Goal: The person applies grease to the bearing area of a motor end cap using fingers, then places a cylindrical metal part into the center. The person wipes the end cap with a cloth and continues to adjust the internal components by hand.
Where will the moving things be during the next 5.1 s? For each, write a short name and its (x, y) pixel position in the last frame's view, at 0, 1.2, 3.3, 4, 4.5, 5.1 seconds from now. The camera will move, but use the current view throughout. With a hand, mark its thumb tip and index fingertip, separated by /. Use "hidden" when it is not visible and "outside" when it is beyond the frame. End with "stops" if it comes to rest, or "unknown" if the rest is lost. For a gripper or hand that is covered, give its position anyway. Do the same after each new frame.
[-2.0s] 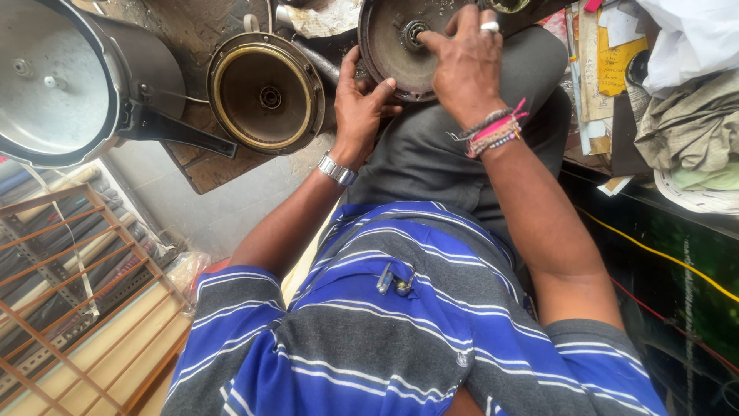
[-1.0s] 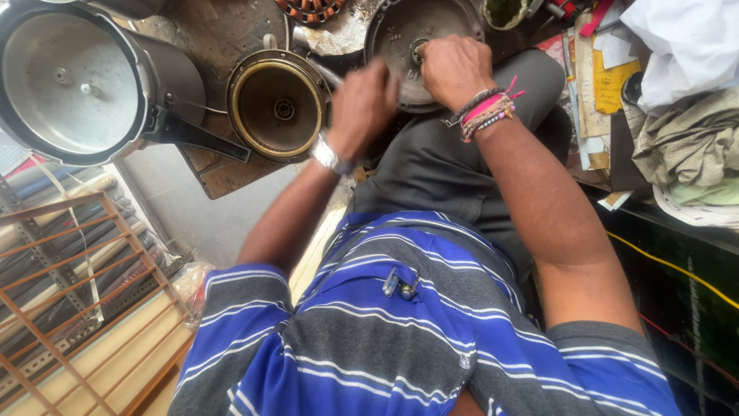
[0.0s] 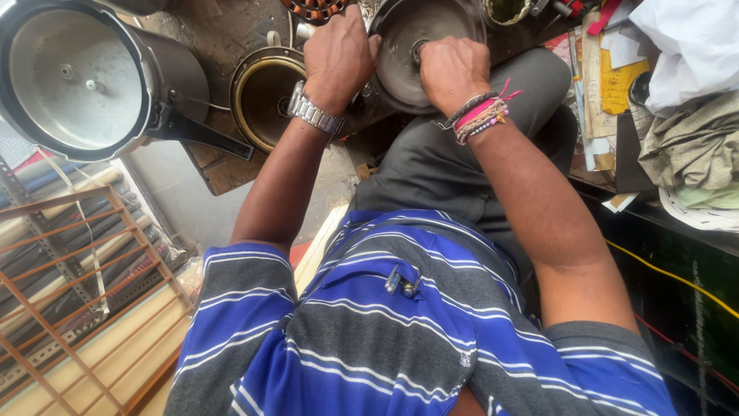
brown motor end cap: (275, 104) (275, 104) (275, 104) (275, 104) (282, 105) (388, 43)
gold metal ring: (273, 104) (273, 104) (273, 104) (273, 104) (282, 104) (394, 43)
left hand: (379, 39)/(354, 29) (384, 28)/(368, 19) unknown
right hand: (434, 59)/(433, 67) (466, 72)/(444, 40) (443, 102)/(466, 68) (439, 98)/(462, 68) (438, 101)/(463, 70) (483, 84)/(539, 50)

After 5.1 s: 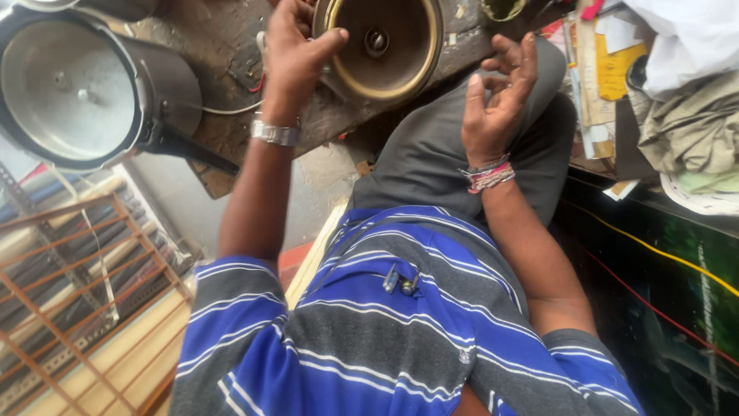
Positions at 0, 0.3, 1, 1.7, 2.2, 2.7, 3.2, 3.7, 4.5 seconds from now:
brown motor end cap: (376, 40) (411, 18) (400, 7) stops
gold metal ring: (382, 40) (412, 13) (400, 6) stops
small green grease jar: (502, 7) (502, 7) (449, 42) (424, 47) (424, 49) (422, 46) (412, 32) (411, 37) (405, 42)
left hand: (343, 29)/(322, 14) (379, 33)/(357, 20) (398, 32)/(432, 44) (393, 32)/(428, 18) (392, 32)/(429, 13) (387, 38)/(418, 0) (372, 24)/(404, 3) (379, 18)/(399, 25) (383, 22)/(403, 16)
right hand: (475, 78)/(530, 40) (494, 39)/outside (437, 88)/outside (465, 86)/(446, 80) (453, 83)/(437, 77) (440, 92)/(422, 75) (458, 105)/(440, 35) (469, 75)/(433, 56) (508, 53)/(431, 58)

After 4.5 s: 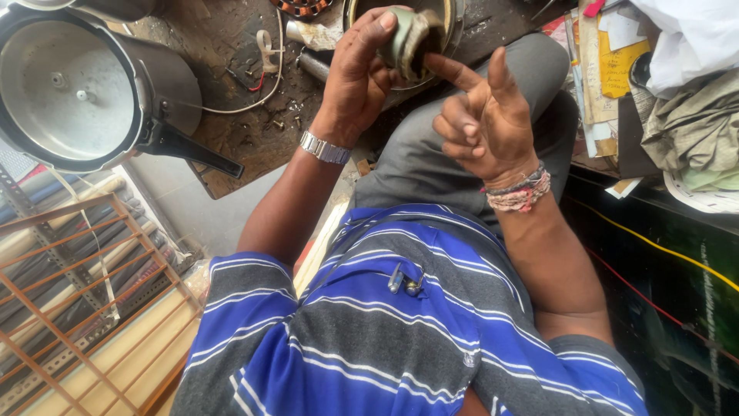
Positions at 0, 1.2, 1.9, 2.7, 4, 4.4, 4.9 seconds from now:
brown motor end cap: (410, 12) (410, 12) (410, 12) (435, 14) (436, 16) (444, 9) (443, 14)
gold metal ring: (410, 12) (410, 12) (410, 12) (438, 10) (440, 13) (448, 9) (448, 12)
small green grease jar: (406, 42) (330, 69) (342, 47) (355, 48) stops
left hand: (384, 22)/(404, 15) (315, 86)/(308, 52) (343, 75)/(312, 36) (440, 75)/(433, 61) (435, 79)/(431, 64) stops
right hand: (512, 53)/(433, 58) (416, 81)/(414, 16) (442, 62)/outside (474, 14)/outside (440, 43)/(462, 7) (433, 53)/(440, 28) (476, 33)/(466, 10)

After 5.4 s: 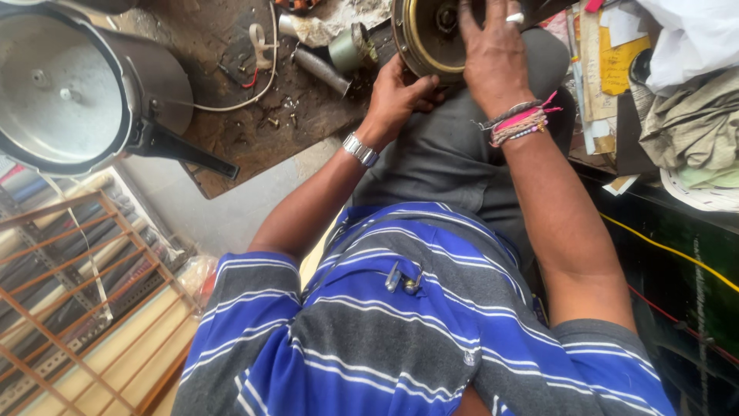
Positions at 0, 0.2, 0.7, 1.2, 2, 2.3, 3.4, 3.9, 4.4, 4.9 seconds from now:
small green grease jar: (352, 49) (352, 49) (352, 49) (372, 38) (407, 68) (394, 67) (415, 62) (345, 60) stops
left hand: (433, 78)/(429, 62) (432, 78)/(430, 62) (380, 80)/(361, 55) (381, 70)/(365, 7) (398, 89)/(420, 33) (386, 90)/(405, 35) (424, 75)/(400, 32) (348, 60)/(328, 5) (410, 79)/(408, 76) (433, 55)/(419, 47)
right hand: (484, 43)/(466, 7) (473, 47)/(457, 16) (486, 42)/(475, 5) (497, 80)/(455, 23) (442, 81)/(424, 78) (466, 84)/(445, 74) (439, 132)/(403, 96) (493, 51)/outside (441, 76)/outside (477, 12)/outside

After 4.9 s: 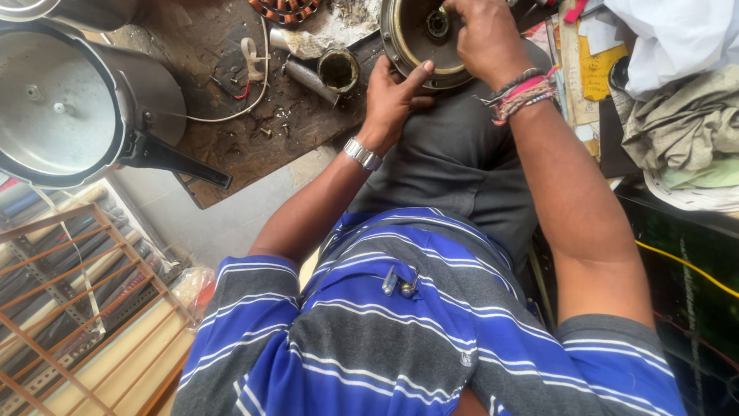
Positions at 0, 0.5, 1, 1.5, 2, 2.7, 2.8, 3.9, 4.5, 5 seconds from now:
right hand: (472, 22)/(448, 3) (467, 37)/(450, 11) (470, 35)/(451, 7) (470, 38)/(471, 3) (431, 49)/(452, 3) (481, 27)/(464, 18) (479, 27)/(463, 19) (470, 47)/(458, 29) (468, 59)/(443, 40) (485, 44)/(460, 31)

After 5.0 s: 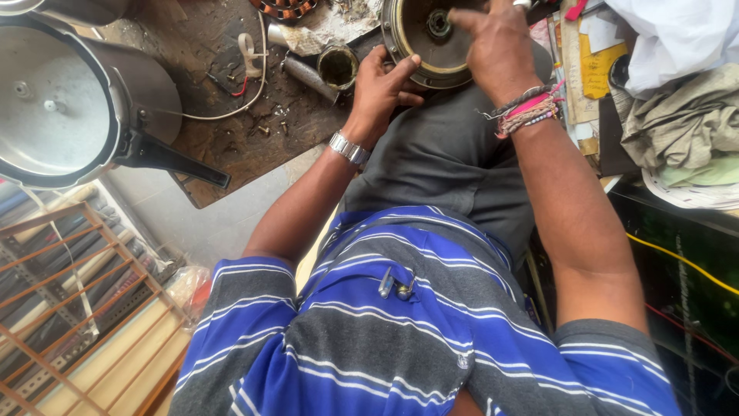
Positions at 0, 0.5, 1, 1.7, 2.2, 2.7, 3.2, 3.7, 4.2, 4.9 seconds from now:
brown motor end cap: (438, 27) (432, 28) outside outside outside (470, 16) outside outside outside (430, 6)
gold metal ring: (441, 23) (439, 26) outside outside (480, 50) (520, 44) (483, 56) (485, 44) outside hidden
left hand: (417, 54)/(412, 50) (422, 54)/(400, 24) (418, 35)/outside (411, 60)/outside (430, 48)/outside (380, 85)/outside (390, 51)/outside (390, 31)/outside (324, 13)/outside (392, 46)/outside
right hand: (482, 36)/(456, 23) (444, 40)/(440, 27) (438, 54)/(440, 15) (473, 38)/(472, 16) (440, 71)/outside (461, 95)/(448, 70) (474, 91)/(459, 43) (480, 67)/(450, 2) (433, 8)/(425, 17) (438, 41)/outside

